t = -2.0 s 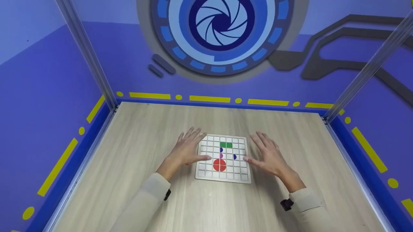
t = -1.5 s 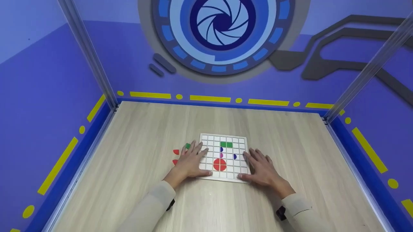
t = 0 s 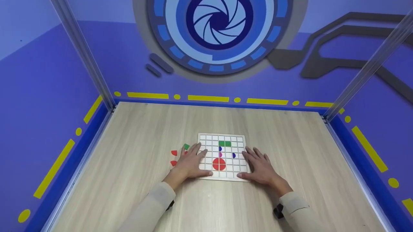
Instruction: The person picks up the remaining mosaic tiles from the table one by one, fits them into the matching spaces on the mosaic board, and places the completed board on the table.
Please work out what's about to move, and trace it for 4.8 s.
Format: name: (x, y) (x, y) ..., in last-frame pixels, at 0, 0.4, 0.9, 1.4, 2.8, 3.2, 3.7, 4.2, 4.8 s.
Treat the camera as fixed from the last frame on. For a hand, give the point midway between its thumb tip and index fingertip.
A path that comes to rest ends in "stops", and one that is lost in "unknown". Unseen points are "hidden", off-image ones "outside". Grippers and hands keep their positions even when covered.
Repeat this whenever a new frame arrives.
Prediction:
green square tile: (187, 146) (187, 146) (187, 146) (185, 147) (211, 142) (226, 142) (233, 143) stops

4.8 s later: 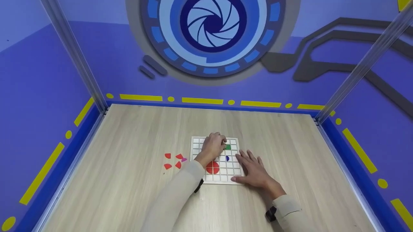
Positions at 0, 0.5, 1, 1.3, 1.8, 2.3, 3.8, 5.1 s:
pink semicircle tile: (184, 160) hidden hidden hidden (184, 160) (186, 158) (220, 153) (226, 152)
left hand: (229, 146) (214, 147) (190, 156) (188, 161) (187, 161) (189, 159) (224, 152) (230, 153)

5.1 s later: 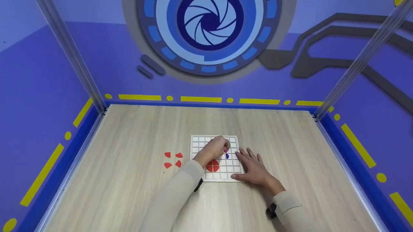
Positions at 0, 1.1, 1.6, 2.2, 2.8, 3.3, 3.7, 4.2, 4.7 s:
red quarter-circle tile: (179, 155) (179, 155) (179, 155) (179, 155) (179, 155) (178, 156) (178, 155) (190, 151) (202, 147)
left hand: (229, 151) (230, 152) (226, 150) (194, 147) (183, 156) (182, 158) (183, 157) (189, 152) (205, 149)

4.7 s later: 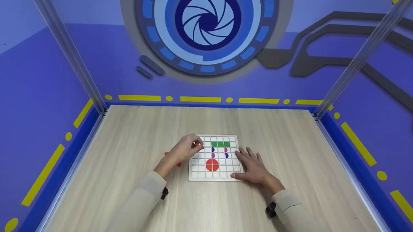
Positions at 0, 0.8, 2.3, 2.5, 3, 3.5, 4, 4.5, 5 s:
red quarter-circle tile: (201, 147) (215, 154) (223, 162) stops
left hand: (204, 149) (219, 153) (227, 162) (227, 162) (212, 157) (181, 152) (170, 157) (170, 158) (179, 158)

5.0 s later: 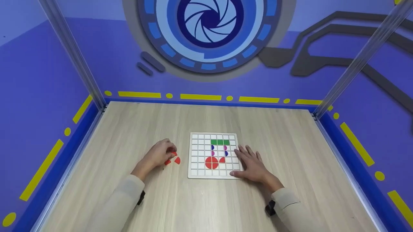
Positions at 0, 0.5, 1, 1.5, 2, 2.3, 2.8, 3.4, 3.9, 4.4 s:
red quarter-circle tile: (174, 153) (172, 154) (171, 152) (190, 152) (210, 152) (221, 154) (228, 157) stops
left hand: (178, 155) (177, 156) (178, 154) (190, 151) (212, 151) (223, 154) (229, 157) stops

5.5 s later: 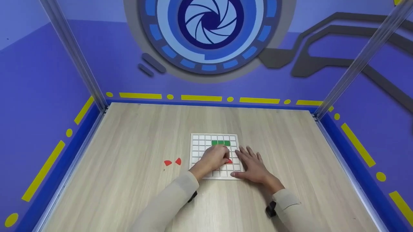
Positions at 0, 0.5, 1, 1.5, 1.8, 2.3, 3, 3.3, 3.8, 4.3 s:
red quarter-circle tile: (178, 161) (178, 161) (178, 161) (178, 161) (178, 161) (177, 160) (186, 159) (196, 158) (216, 162) hidden
left hand: (230, 162) (213, 158) (185, 157) (182, 162) (182, 163) (182, 162) (189, 160) (199, 160) (220, 164) (227, 167)

